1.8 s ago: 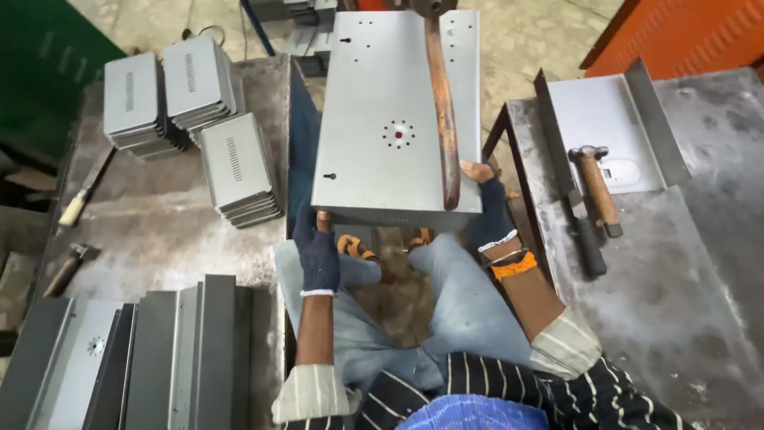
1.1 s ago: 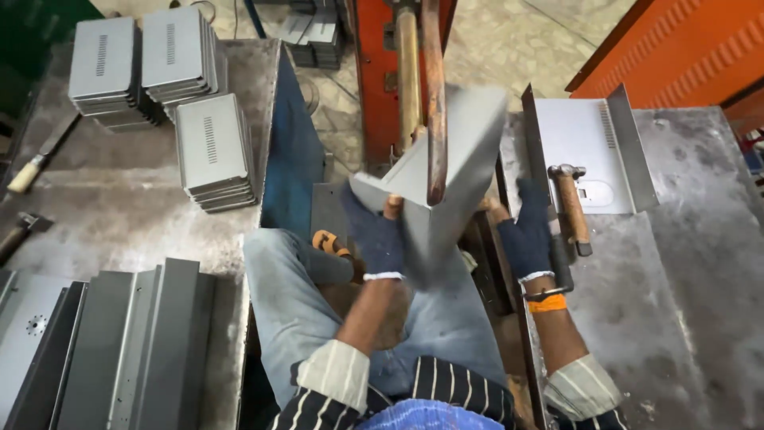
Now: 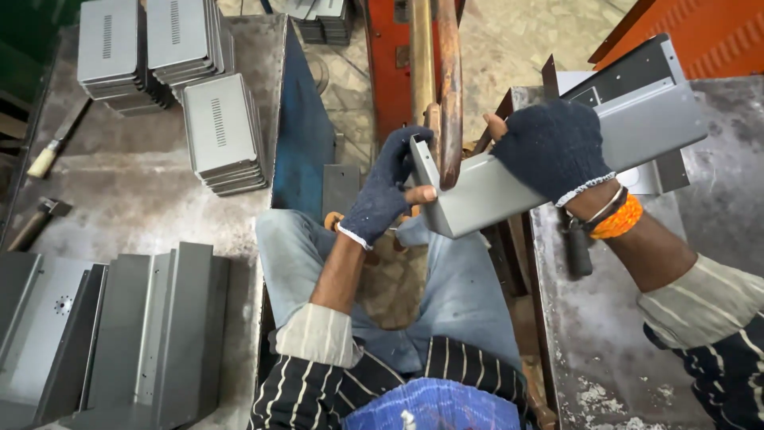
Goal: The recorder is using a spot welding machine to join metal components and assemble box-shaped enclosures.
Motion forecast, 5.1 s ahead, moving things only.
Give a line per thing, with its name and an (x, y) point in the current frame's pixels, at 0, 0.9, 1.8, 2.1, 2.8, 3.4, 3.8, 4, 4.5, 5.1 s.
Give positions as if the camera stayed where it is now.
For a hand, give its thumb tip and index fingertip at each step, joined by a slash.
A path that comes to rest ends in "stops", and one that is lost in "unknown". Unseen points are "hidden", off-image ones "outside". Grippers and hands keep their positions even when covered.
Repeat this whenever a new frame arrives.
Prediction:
grey sheet-metal enclosure: (552, 141) (557, 143) (542, 122) (538, 119) (489, 229) (355, 189) (332, 143) (332, 140) stops
left hand: (437, 198)/(427, 136) (435, 202)/(425, 147) (433, 170)/(416, 125) (366, 133)/(414, 126) (333, 194)/(367, 184) (415, 167)/(393, 177) (394, 120)/(370, 132) (393, 119)/(371, 133) (398, 118)/(378, 127) (395, 127)/(380, 129)
right hand: (487, 120)/(515, 142) (486, 129)/(510, 153) (478, 106)/(504, 118) (478, 106)/(506, 119) (485, 181)/(515, 212) (486, 225)/(484, 171) (442, 198)/(455, 138) (444, 193)/(455, 137) (441, 193)/(456, 140) (446, 188)/(453, 142)

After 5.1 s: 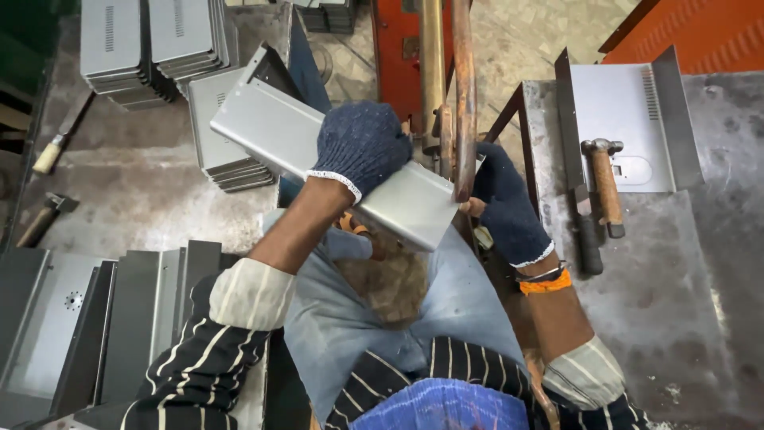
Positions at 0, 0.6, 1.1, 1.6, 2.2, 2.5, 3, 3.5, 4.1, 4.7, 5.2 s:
grey sheet-metal enclosure: (340, 153) (356, 135) (347, 123) (353, 247) (630, 397) outside outside (695, 306) stops
grey sheet-metal enclosure: (158, 322) (158, 322) (158, 322) (158, 322) (158, 322) (158, 322) (158, 322) (158, 322) (136, 368) (213, 328) hidden
left hand: (402, 137)/(386, 138) (413, 99)/(393, 101) (413, 108)/(397, 109) (412, 161)/(393, 168) (655, 319)/(593, 329) outside (613, 287)/(591, 285) (371, 211)/(375, 192) (204, 288)/(178, 280) (324, 256)/(319, 223) (265, 175)/(127, 167)
right hand: (455, 202)/(463, 153) (491, 133)/(478, 128) (487, 139)/(478, 130) (480, 237)/(496, 162) (749, 275)/(690, 287) outside (714, 236)/(740, 236) (401, 232)/(386, 218) (301, 276)/(285, 241) (322, 291)/(298, 202) (342, 246)/(545, 118)

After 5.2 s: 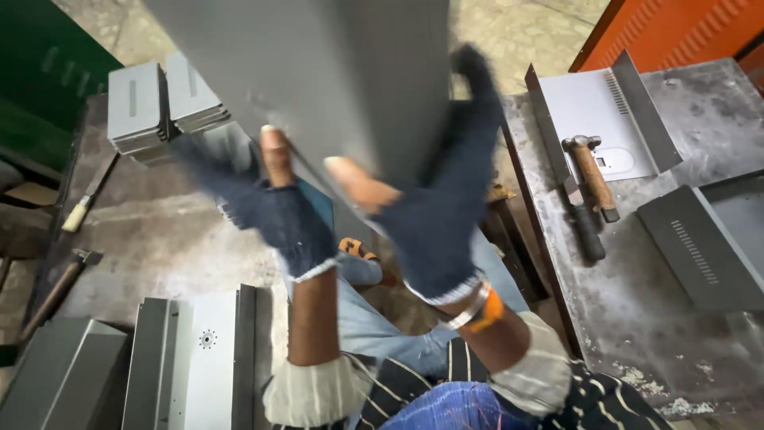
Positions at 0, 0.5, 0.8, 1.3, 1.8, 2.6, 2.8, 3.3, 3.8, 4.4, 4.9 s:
grey sheet-metal enclosure: (334, 84) (681, 112) (596, 118) (456, 126) (441, 111) (442, 105) (435, 112) (433, 118) (430, 119) (446, 70) (452, 71)
small vented metal end panel: (229, 161) (229, 161) (229, 161) (229, 161) (222, 152) (308, 214) (354, 221) (385, 204) (379, 187) (374, 138) (383, 135)
left hand: (269, 138)/(170, 138) (583, 192)/(563, 204) (504, 201)/(497, 201) (366, 212)/(395, 218) (275, 170)/(247, 158) (332, 226)/(349, 223) (382, 243)/(392, 233) (378, 219)/(405, 216) (402, 213)/(393, 200) (435, 197)/(378, 155) (442, 198)/(380, 147)
right hand: (328, 162)/(449, 49) (600, 201)/(590, 218) (525, 203)/(518, 195) (468, 213)/(462, 202) (480, 204)/(472, 197) (475, 195)/(468, 184) (471, 196)/(464, 186) (472, 195)/(462, 185) (474, 197)/(466, 186) (456, 144)/(451, 140) (470, 150)/(461, 142)

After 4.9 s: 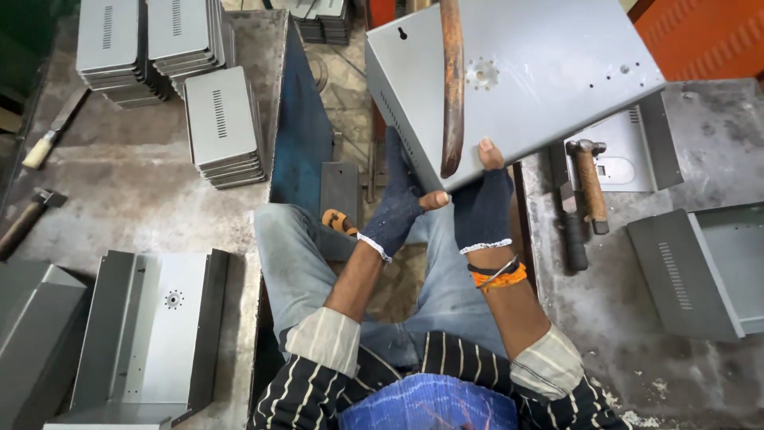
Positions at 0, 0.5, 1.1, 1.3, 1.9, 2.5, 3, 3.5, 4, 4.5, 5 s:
grey sheet-metal enclosure: (507, 78) (511, 80) (502, 101) (468, 115) (488, 105) (491, 103) (500, 99) (507, 104) (517, 91) (515, 102) (467, 89)
small vented metal end panel: (396, 119) (394, 120) (399, 187) (414, 225) (469, 215) (473, 210) (468, 204) (488, 211) (508, 201) (507, 208) (454, 200)
left hand: (449, 199)/(390, 128) (444, 201)/(391, 131) (390, 175)/(377, 146) (345, 168)/(350, 131) (389, 174)/(406, 145) (391, 172)/(404, 144) (395, 169)/(410, 143) (403, 180)/(417, 158) (446, 186)/(431, 146) (437, 195)/(409, 148) (384, 186)/(371, 149)
right hand: (489, 151)/(480, 139) (488, 154)/(479, 139) (494, 180)/(489, 164) (514, 182)/(495, 163) (572, 141)/(547, 132) (580, 155)/(556, 142) (576, 153)/(554, 136) (586, 159)/(563, 143) (600, 132)/(565, 117) (581, 144)/(555, 132) (546, 139)/(524, 133)

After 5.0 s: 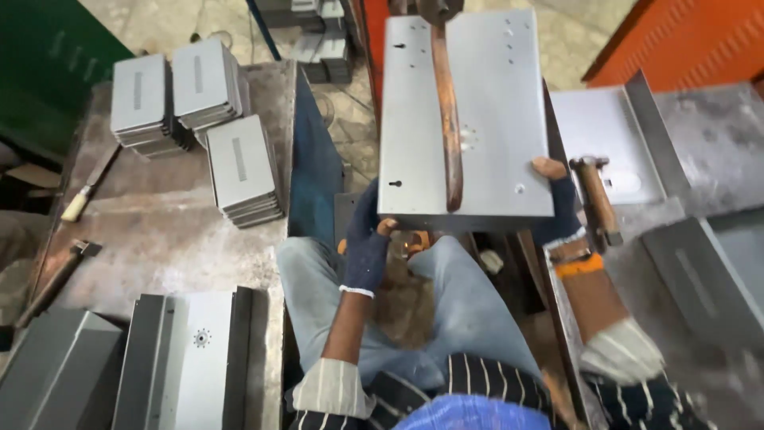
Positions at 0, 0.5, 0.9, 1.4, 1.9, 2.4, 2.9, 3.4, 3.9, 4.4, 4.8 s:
grey sheet-metal enclosure: (463, 119) (446, 119) (419, 114) (503, 125) (441, 128) (486, 156) (464, 173) (464, 181) (462, 185) (461, 194) (461, 195)
small vented metal end panel: (463, 223) (437, 219) (411, 214) (479, 223) (439, 226) (446, 229) (423, 254) (433, 260) (436, 267) stops
wooden-handled ball-peen hammer: (597, 198) (597, 198) (597, 198) (597, 198) (597, 198) (597, 198) (597, 198) (607, 176) (525, 334) (537, 295) (540, 299)
left hand: (395, 216)/(380, 183) (365, 212)/(358, 192) (342, 206)/(342, 198) (409, 201)/(398, 173) (369, 220)/(357, 200) (419, 207)/(407, 191) (422, 252)/(398, 225) (431, 247)/(400, 229) (436, 251)/(404, 232) (436, 249)/(405, 233) (434, 244)/(395, 219)
right hand: (544, 157)/(522, 153) (513, 167)/(488, 158) (495, 158)/(480, 159) (575, 178)/(568, 151) (516, 172)/(492, 161) (531, 189)/(515, 181) (535, 197)/(547, 176) (587, 198)/(590, 209) (506, 310)/(516, 280) (533, 280)/(523, 268) (533, 249)/(522, 249)

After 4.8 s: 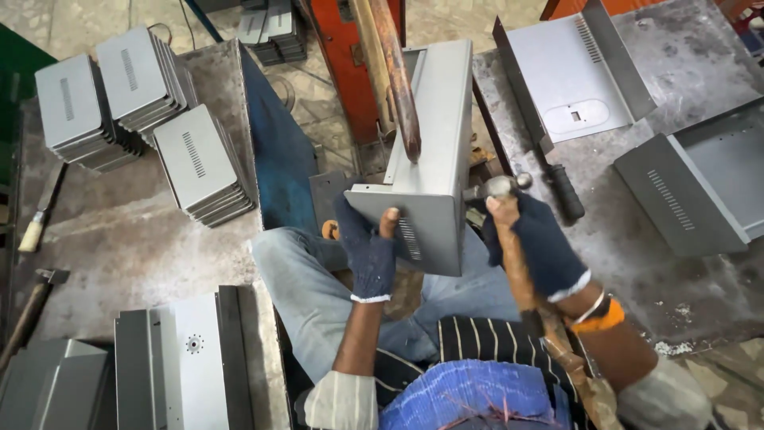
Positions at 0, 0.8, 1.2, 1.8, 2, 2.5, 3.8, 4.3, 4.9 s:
grey sheet-metal enclosure: (420, 153) (451, 171) (464, 155) (515, 114) (514, 108) (516, 108) (505, 104) (523, 124) (440, 232)
small vented metal end panel: (408, 233) (369, 205) (367, 188) (402, 182) (398, 179) (399, 180) (394, 167) (403, 192) (438, 229)
wooden-handled ball-peen hammer: (511, 245) (533, 157) stops
left hand: (400, 207)/(358, 187) (377, 190)/(338, 146) (387, 183)/(353, 130) (411, 182)/(388, 120) (407, 184)/(384, 122) (407, 185)/(387, 127) (334, 133)/(382, 114) (333, 158)/(377, 135) (331, 226)/(340, 237)
right hand: (500, 197)/(491, 199) (573, 60)/(570, 60) (404, 136)/(426, 143) (430, 119)/(461, 131) (433, 131)/(459, 133) (426, 126)/(457, 133) (426, 118)/(445, 116) (441, 153)/(457, 150) (520, 176)/(505, 150)

